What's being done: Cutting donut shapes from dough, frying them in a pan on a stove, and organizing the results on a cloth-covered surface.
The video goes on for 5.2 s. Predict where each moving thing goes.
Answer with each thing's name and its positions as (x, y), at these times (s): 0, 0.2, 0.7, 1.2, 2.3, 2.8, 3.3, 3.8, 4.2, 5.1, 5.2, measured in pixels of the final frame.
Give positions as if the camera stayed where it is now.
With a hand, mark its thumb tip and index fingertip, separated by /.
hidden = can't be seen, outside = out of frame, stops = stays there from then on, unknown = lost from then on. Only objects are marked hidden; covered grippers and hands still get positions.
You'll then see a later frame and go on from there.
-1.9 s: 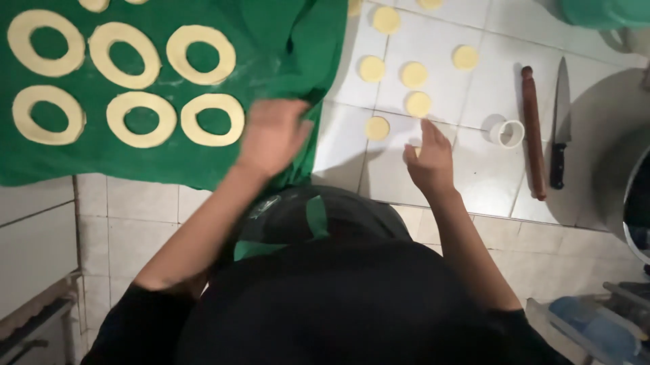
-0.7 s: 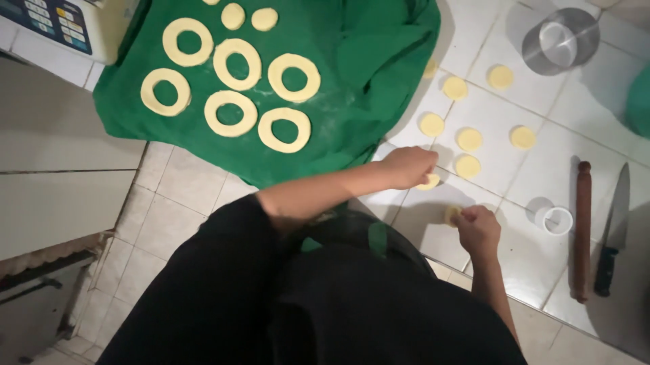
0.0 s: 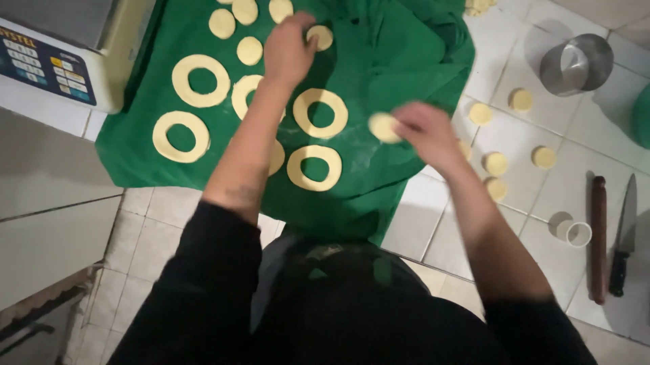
small dough disc: (320, 38) (311, 55) stops
small dough disc: (384, 127) (339, 78) (320, 78) stops
small dough disc: (496, 188) (496, 188) (488, 190) (482, 191) (323, 99) (326, 110) stops
small dough disc: (463, 150) (463, 150) (463, 150) hidden (319, 130) (299, 108) (278, 85) stops
small dough disc: (496, 163) (496, 163) (496, 163) (496, 163) (496, 163) (496, 163) (496, 163) (475, 167) (446, 178) (297, 58) (303, 53)
green cloth: (295, 101) (295, 101) (295, 101) (295, 101) (295, 101) (295, 101) (295, 101) (295, 101) (295, 101) (258, 113) (258, 105)
left hand: (316, 37)/(312, 25) (312, 95)/(309, 86) (411, 169)/(414, 160) (451, 158)/(459, 149) (319, 128)/(320, 123) (312, 88)/(310, 79) (339, 120)/(343, 92) (334, 142)/(330, 122) (319, 150)/(316, 133) (328, 58)/(325, 51) (326, 59)/(319, 54)
right hand: (396, 130)/(399, 123) (347, 86)/(350, 77) (474, 183)/(486, 172) (483, 187)/(492, 185) (336, 91)/(333, 86) (400, 144)/(403, 139) (486, 187)/(494, 183) (468, 160)/(479, 160) (445, 165)/(458, 160) (341, 63)/(350, 35) (352, 73)/(357, 47)

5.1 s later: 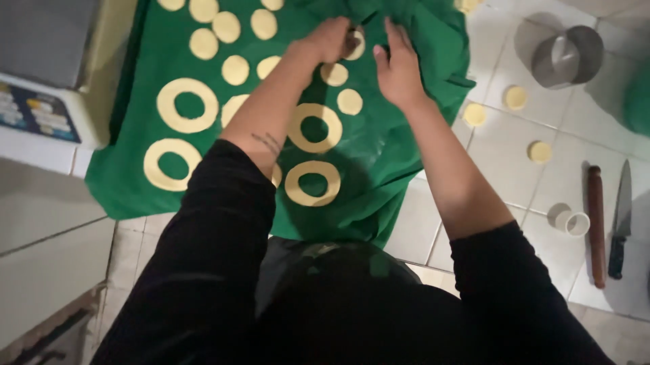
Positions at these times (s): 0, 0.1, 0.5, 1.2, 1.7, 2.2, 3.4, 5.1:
small dough disc: (353, 44) (364, 37) (420, 25) stops
small dough disc: (474, 115) (474, 115) (474, 115) (479, 102) (355, 74) (317, 22) (301, 36) (301, 36)
small dough disc: (539, 151) (539, 151) (539, 151) (539, 151) (539, 151) (538, 157) (342, 134) (325, 25)
small dough disc: (515, 97) (515, 97) (515, 97) (515, 97) (515, 97) (515, 97) (515, 97) (498, 115)
green cloth: (289, 106) (292, 97) (292, 97) (289, 88) (282, 113) stops
left hand: (357, 44)/(353, 37) (354, 46)/(346, 41) (339, 32)/(327, 18) (440, 4)/outside (379, 66)/(386, 57) (335, 31)/outside (338, 118)/(358, 111) unknown
right hand: (377, 50)/(387, 18) (392, 59)/(399, 30) (503, 123)/(518, 111) (475, 103)/(490, 101) (485, 94)/(512, 76) (536, 162)/(562, 156) (450, 168)/(461, 145) (501, 110)/(511, 110)

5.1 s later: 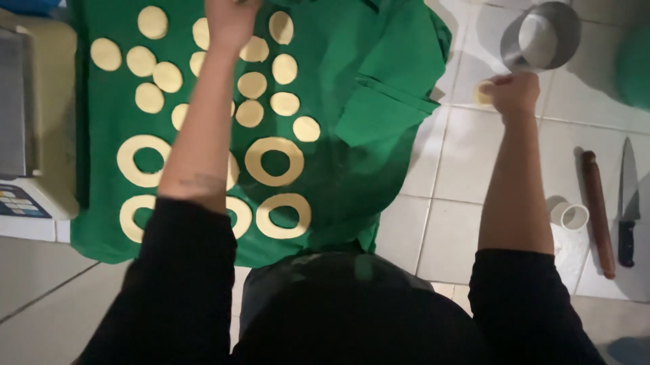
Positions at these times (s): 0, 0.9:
small dough disc: (485, 92) (305, 88)
right hand: (487, 87)/(498, 84) (416, 176)/(421, 167)

